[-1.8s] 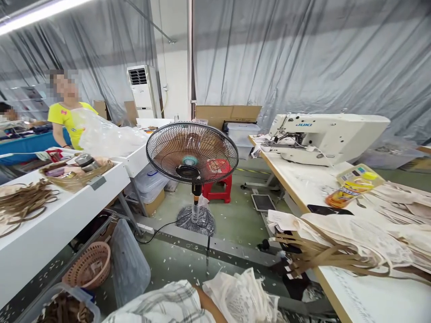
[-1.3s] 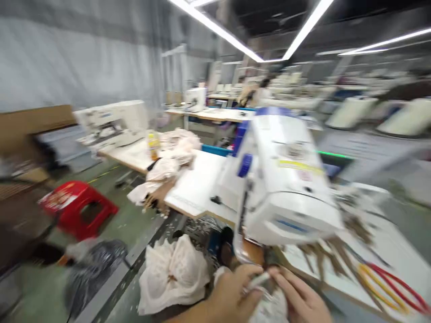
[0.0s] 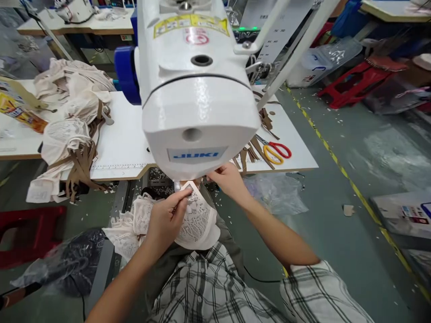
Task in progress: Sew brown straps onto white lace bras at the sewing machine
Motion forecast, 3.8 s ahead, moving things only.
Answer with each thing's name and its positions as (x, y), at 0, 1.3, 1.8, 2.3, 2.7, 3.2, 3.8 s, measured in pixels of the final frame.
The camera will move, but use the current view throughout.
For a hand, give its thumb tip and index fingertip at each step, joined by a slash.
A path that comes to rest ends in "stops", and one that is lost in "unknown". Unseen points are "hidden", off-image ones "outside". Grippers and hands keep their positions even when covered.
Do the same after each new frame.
white lace bra: (195, 220) (194, 213) (196, 213) (198, 213) (199, 211) (199, 210) (198, 206)
left hand: (185, 199)/(191, 189) (187, 191)/(192, 185) (187, 190)/(192, 184) (186, 191)/(191, 185) (186, 192)/(190, 187) (181, 194)/(185, 189) (176, 192)/(180, 187)

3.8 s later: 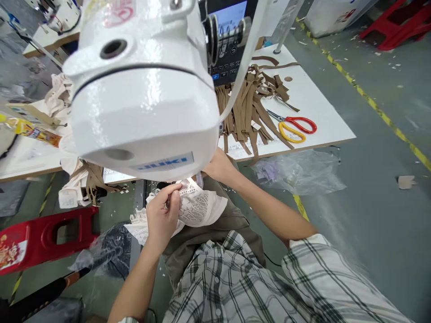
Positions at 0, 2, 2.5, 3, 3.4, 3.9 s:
white lace bra: (200, 205) (207, 195) (202, 195) (195, 198) (193, 197) (215, 211)
left hand: (175, 193)/(181, 186) (201, 199)/(198, 182) (183, 193)/(179, 182) (176, 186)/(177, 185) (170, 187)/(171, 185) (187, 204)/(185, 197)
right hand: (189, 160)/(189, 161) (193, 158)/(192, 160) (201, 172)/(203, 169) (195, 186)/(202, 177) (196, 187)/(203, 176) (204, 192)/(204, 185)

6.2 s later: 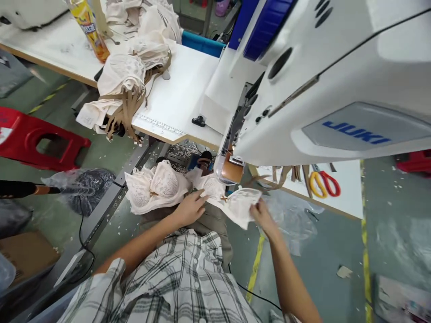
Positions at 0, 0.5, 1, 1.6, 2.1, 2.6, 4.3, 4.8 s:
white lace bra: (226, 199) (164, 181) (195, 195) (251, 218) (247, 220) (243, 222) (232, 186) (232, 185)
brown strap: hidden hidden hidden hidden (274, 227) (267, 210) hidden hidden
left hand: (201, 202)/(206, 194) (140, 190)/(134, 200) unknown
right hand: (253, 202)/(254, 193) (305, 223)/(294, 212) (244, 246)/(239, 229) (295, 190)/(295, 191) (298, 201)/(278, 203) (294, 192)/(276, 192) unknown

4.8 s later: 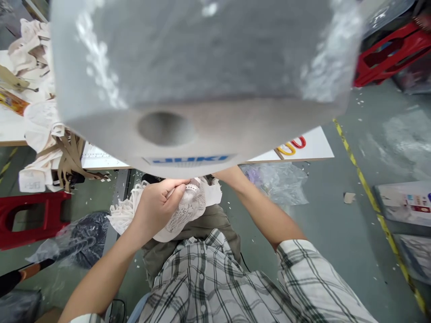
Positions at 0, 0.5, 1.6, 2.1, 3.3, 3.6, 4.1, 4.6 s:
white lace bra: (187, 205) (189, 206) (190, 202) (189, 202) (178, 241) (171, 226) (192, 219) (196, 223)
brown strap: hidden hidden (199, 172) (199, 173) (184, 201) (163, 204) hidden hidden
left hand: (182, 186)/(188, 181) (182, 186)/(188, 182) (174, 187)/(179, 183) (171, 186)/(175, 179) (147, 240)/(148, 232) (142, 221)/(132, 206) (189, 197)/(171, 182) (179, 194)/(174, 179)

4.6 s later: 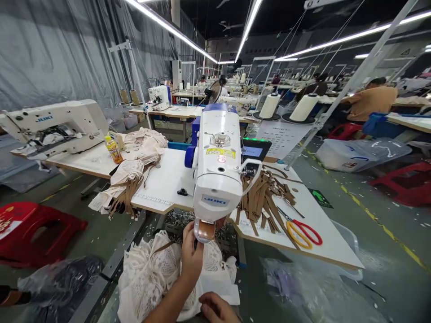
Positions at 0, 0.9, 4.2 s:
white lace bra: (209, 278) (203, 271) (163, 190)
stack of white lace bras: (148, 276) (148, 276) (166, 194)
left hand: (202, 237)/(201, 224) (211, 268)/(210, 259) (142, 176)/(145, 188)
right hand: (201, 305)/(198, 304) (212, 255)/(208, 254) (193, 253)/(201, 254)

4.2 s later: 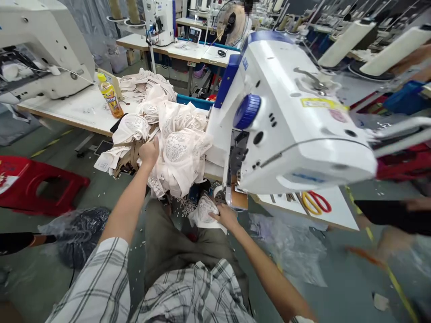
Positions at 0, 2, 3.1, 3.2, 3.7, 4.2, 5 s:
stack of white lace bras: (178, 157) (180, 143) stops
left hand: (155, 135)/(158, 149) (126, 23)/(129, 35) outside outside outside outside outside
right hand: (209, 213)/(216, 213) (174, 52)/(175, 70) outside/(9, 37) outside outside outside outside

